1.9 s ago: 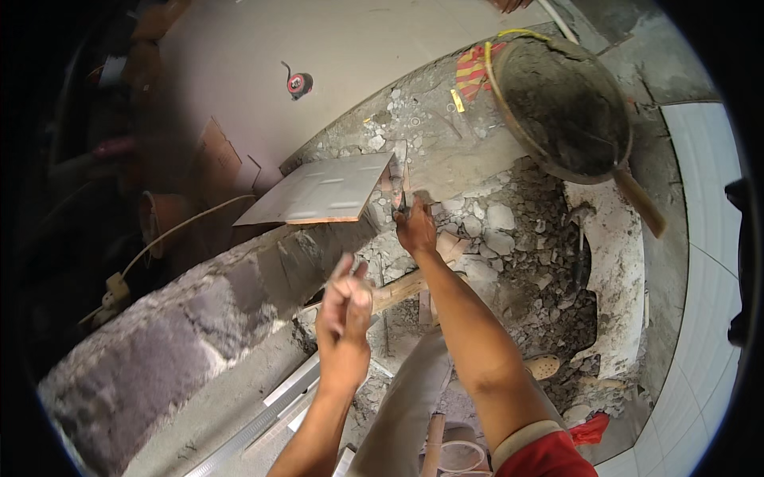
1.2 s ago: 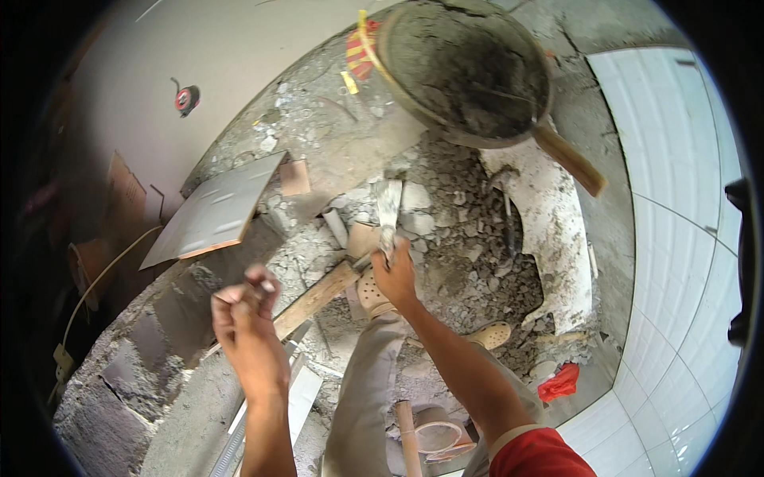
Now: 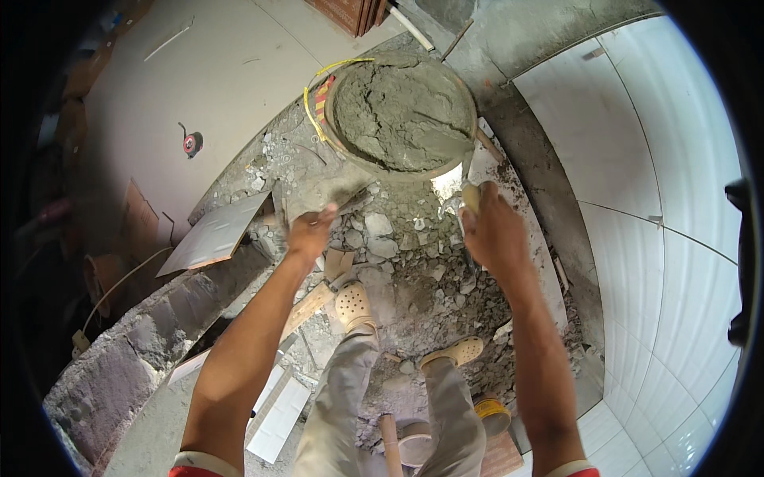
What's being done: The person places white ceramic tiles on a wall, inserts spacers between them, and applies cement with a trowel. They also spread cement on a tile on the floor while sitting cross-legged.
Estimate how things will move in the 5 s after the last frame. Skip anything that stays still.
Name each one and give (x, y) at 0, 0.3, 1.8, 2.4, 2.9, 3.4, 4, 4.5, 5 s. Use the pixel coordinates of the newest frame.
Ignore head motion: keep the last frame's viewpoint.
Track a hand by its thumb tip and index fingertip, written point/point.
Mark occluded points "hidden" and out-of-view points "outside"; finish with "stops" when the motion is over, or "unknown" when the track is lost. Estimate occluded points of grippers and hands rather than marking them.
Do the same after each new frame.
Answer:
wooden-handled trowel: (467, 176) (435, 175) (518, 461) hidden hidden hidden hidden hidden hidden
left hand: (329, 202)/(316, 212) (356, 156)/(368, 182) (322, 322)/(329, 323) (580, 435)/(583, 418) (631, 437)/(632, 429) (648, 471)/(647, 464) outside/(639, 475) (642, 475)/(640, 473) (639, 472)/(638, 470)
right hand: (469, 213)/(483, 201) (432, 226)/(448, 217) outside/(495, 476) outside unknown

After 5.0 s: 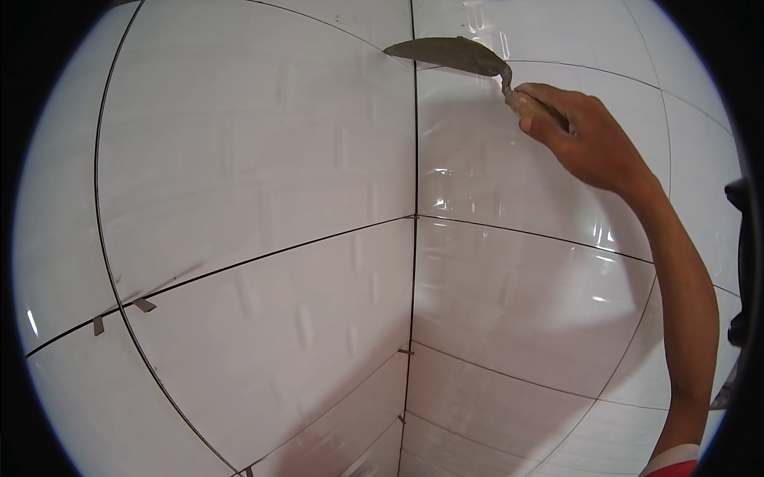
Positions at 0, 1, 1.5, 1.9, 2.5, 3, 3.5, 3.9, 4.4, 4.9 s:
wooden-handled trowel: (483, 63) (436, 134) (400, 139) (403, 139) (411, 143) (411, 142) (408, 144) (409, 143) (417, 138) (420, 137)
small brown tile spacer: hidden (416, 377) (340, 104) (418, 182) (415, 190) (432, 151) (448, 114) (459, 88) (426, 72) (406, 66)
left hand: outside (410, 389)/(413, 382) (333, 121)/(326, 121) (393, 186)/(390, 190) (391, 184)/(394, 185) (373, 203)/(391, 205) (385, 197)/(405, 205) (397, 176)/(411, 209) (409, 172)/(419, 200) (409, 171)/(422, 194)
right hand: (529, 119)/(531, 109) (423, 210)/(442, 162) (376, 216)/(398, 171) (371, 211)/(403, 172) (395, 207)/(405, 187) (398, 197)/(402, 190) (431, 183)/(428, 184) (452, 92)/(454, 97) (422, 73)/(421, 72) (407, 62)/(404, 61)

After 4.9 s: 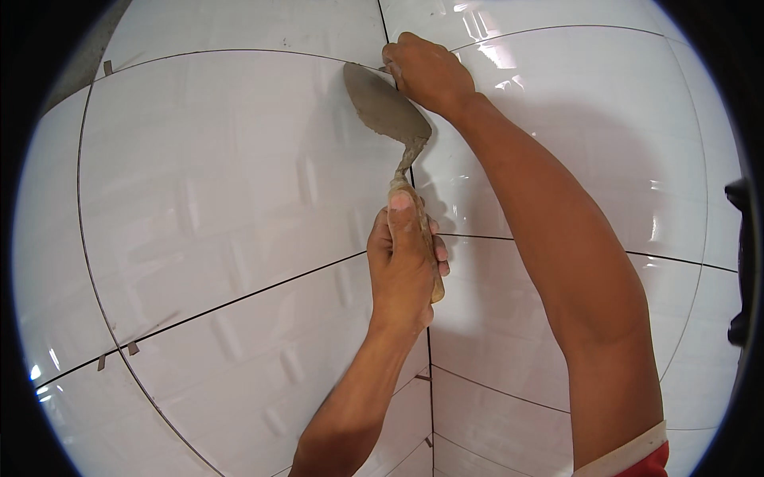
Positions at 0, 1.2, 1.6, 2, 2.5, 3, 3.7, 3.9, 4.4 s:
wooden-handled trowel: (411, 145) (409, 147) (408, 147) (408, 148) (409, 154) (514, 161) (569, 185) (576, 199) (593, 217)
small brown tile spacer: (384, 69) (381, 69) (380, 69) (379, 69) (389, 67) (365, 69) stops
left hand: (399, 188)/(427, 211) (396, 187)/(424, 219) (397, 187)/(422, 212) (392, 188)/(420, 222) (398, 195)/(420, 224) (482, 244)/(475, 233) (112, 48)/(119, 36) (118, 46)/(119, 43) (129, 47)/(119, 62)
right hand: (396, 65)/(394, 65) (385, 64)/(386, 63) (386, 63)/(386, 62) (387, 64)/(388, 65) (401, 66)/(396, 58) (495, 298)/(489, 247) (535, 286)/(536, 249) (544, 293)/(546, 257) (558, 310)/(557, 275)

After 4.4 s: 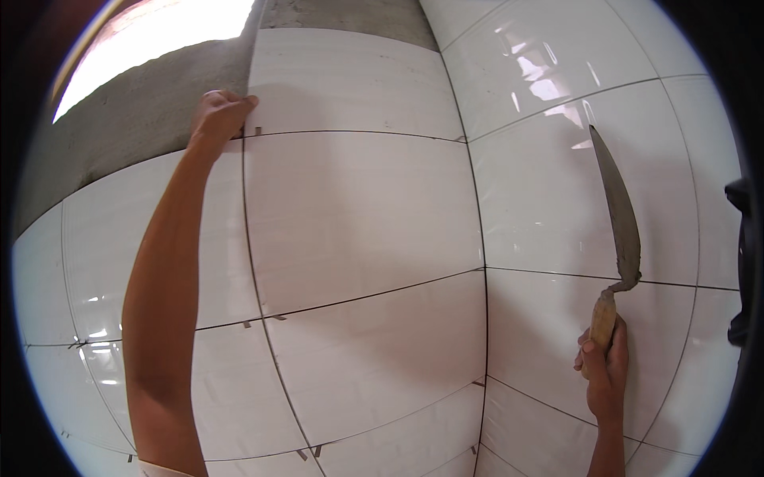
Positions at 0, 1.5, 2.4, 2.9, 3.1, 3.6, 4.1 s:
wooden-handled trowel: (628, 262) (636, 265) (644, 261) (645, 262) stops
left hand: (255, 100)/(246, 110) (245, 130)/(244, 109) (251, 141)/(250, 114) stops

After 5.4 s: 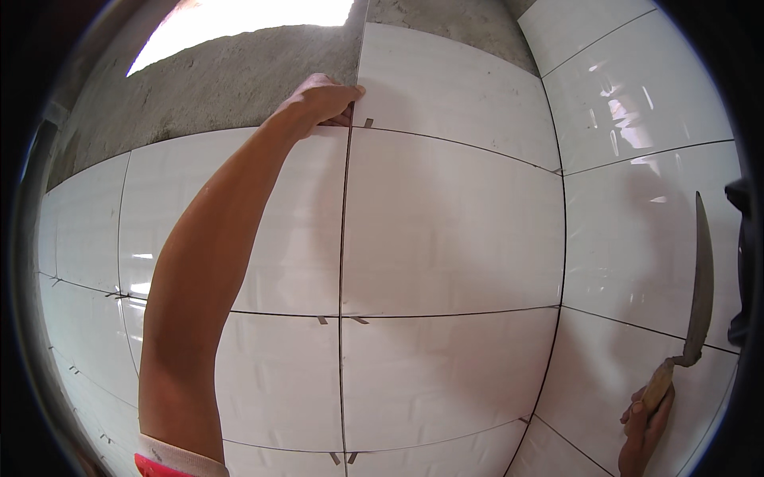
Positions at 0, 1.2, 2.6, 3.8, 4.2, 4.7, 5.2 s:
wooden-handled trowel: (695, 340) (692, 343) (689, 356) outside outside hidden hidden
left hand: (363, 91)/(354, 109) (364, 85)/(349, 107) (252, 463)/(232, 438) outside outside (212, 472)/(217, 467) (156, 448)/(145, 419)
right hand: (640, 402)/(655, 375) (639, 402)/(656, 375) (628, 426)/(646, 400) outside outside unknown

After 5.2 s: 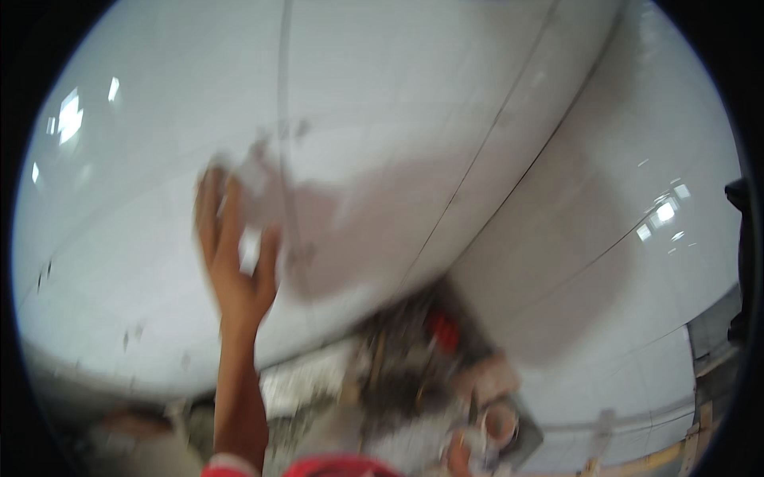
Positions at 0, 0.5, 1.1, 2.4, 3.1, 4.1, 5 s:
wooden-handled trowel: (492, 388) (442, 428) hidden hidden outside (441, 467) hidden
left hand: (271, 222)/(239, 175) (263, 239)/(234, 176) unknown
right hand: (454, 432)/(453, 437) (438, 445)/(432, 455) (387, 475)/(393, 474) outside/(356, 475) outside (439, 473)/outside (341, 458)/(345, 461)

